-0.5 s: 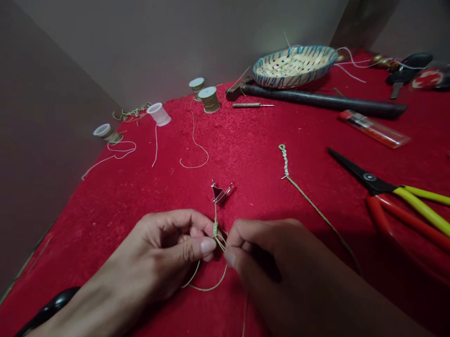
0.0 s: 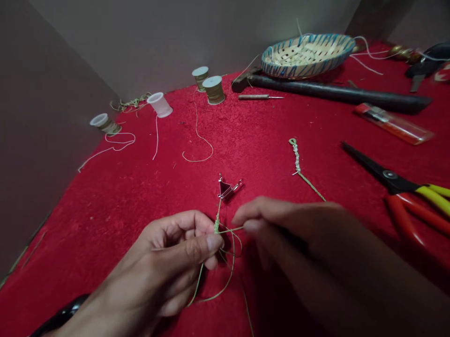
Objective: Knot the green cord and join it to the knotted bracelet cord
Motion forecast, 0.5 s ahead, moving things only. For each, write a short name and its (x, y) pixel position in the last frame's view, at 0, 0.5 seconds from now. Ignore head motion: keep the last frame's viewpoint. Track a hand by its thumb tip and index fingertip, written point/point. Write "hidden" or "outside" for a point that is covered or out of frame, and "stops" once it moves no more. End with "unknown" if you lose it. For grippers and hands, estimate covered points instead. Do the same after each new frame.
left hand: (232, 229)/(217, 252) (237, 238)/(213, 258)
right hand: (226, 262)/(226, 279) (212, 261)/(213, 259)

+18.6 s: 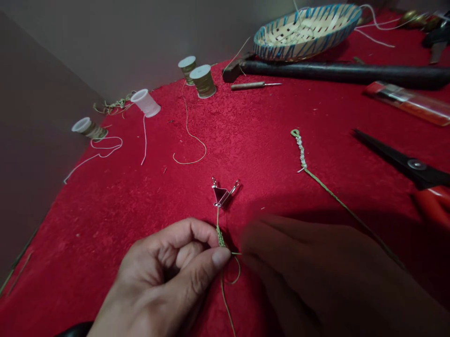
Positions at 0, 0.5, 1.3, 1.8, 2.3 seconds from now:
left hand: (226, 237)/(221, 249) (225, 251)/(216, 260) (225, 243)/(215, 244) (216, 241)/(206, 234) (222, 238)/(202, 243)
right hand: (282, 244)/(261, 290) (260, 279)/(246, 301) (233, 249)/(222, 248) (225, 241)/(214, 244) (238, 254)/(222, 258)

